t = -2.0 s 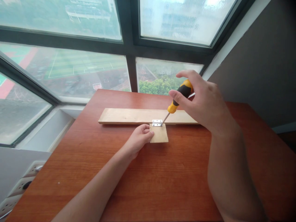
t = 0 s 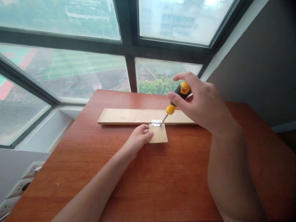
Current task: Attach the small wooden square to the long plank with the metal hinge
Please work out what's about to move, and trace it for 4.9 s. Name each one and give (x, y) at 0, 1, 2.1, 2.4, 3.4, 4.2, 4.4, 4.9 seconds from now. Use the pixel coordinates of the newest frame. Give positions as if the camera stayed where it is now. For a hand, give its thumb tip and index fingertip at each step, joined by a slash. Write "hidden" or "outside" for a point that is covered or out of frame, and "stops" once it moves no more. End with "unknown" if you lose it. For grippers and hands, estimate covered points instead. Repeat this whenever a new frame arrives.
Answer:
right hand: (173, 97)/(173, 80) (174, 100)/(172, 84) (177, 102)/(169, 83) (171, 97)/(173, 84) (177, 103)/(168, 86) (171, 99)/(172, 83) (175, 105)/(169, 84) (176, 107)/(168, 83)

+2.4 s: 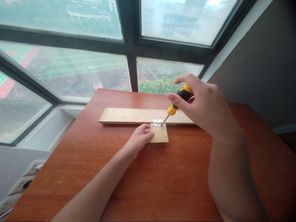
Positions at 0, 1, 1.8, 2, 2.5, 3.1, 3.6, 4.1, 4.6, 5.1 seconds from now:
right hand: (173, 97)/(175, 83) (179, 103)/(170, 86) (173, 99)/(174, 82) (177, 105)/(171, 84) (177, 107)/(170, 83) (178, 107)/(168, 85) (176, 103)/(173, 82) (177, 102)/(173, 84) (178, 104)/(171, 85) (179, 105)/(171, 83)

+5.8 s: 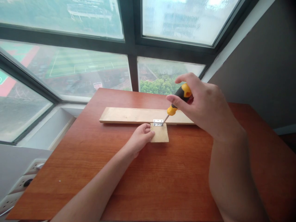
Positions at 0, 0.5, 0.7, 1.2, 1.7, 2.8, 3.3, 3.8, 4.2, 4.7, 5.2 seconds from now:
right hand: (172, 98)/(175, 84) (172, 95)/(171, 85) (183, 98)/(168, 85) (178, 101)/(168, 80) (181, 99)/(173, 81) (175, 96)/(176, 85) (173, 100)/(178, 91) (174, 97)/(177, 87) (178, 101)/(172, 87) (180, 101)/(172, 86) (178, 107)/(173, 90)

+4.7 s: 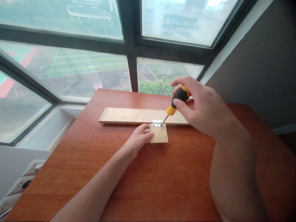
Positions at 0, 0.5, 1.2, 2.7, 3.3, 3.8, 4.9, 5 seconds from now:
yellow and black screwdriver: (177, 102) (176, 102) (178, 101) (178, 100) (177, 103) (180, 99) (169, 101) (169, 101)
right hand: (179, 102)/(171, 87) (177, 107)/(172, 90) (179, 102)/(178, 88) (176, 98)/(177, 87) (177, 107)/(172, 87) (183, 101)/(176, 77) (169, 105)/(164, 85) (170, 105)/(165, 84)

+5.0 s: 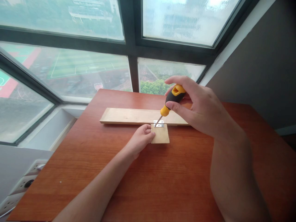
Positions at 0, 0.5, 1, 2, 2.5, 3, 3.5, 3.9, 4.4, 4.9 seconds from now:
right hand: (171, 105)/(166, 84) (171, 104)/(166, 84) (169, 106)/(165, 85) (165, 102)/(161, 87) (168, 102)/(160, 80) (173, 102)/(163, 79) (172, 106)/(158, 84) (172, 105)/(158, 84) (167, 100)/(162, 80) (167, 100)/(164, 81)

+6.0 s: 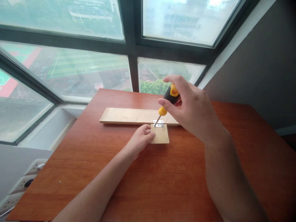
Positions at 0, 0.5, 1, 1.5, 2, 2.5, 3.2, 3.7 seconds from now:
yellow and black screwdriver: (168, 101) (168, 102) (168, 100) (180, 98) (177, 99) stops
right hand: (164, 101)/(163, 82) (162, 103)/(166, 86) (167, 102)/(166, 82) (177, 97)/(179, 78) (175, 98)/(175, 81) (177, 99)/(171, 82) (174, 96)/(173, 81) (177, 95)/(169, 82)

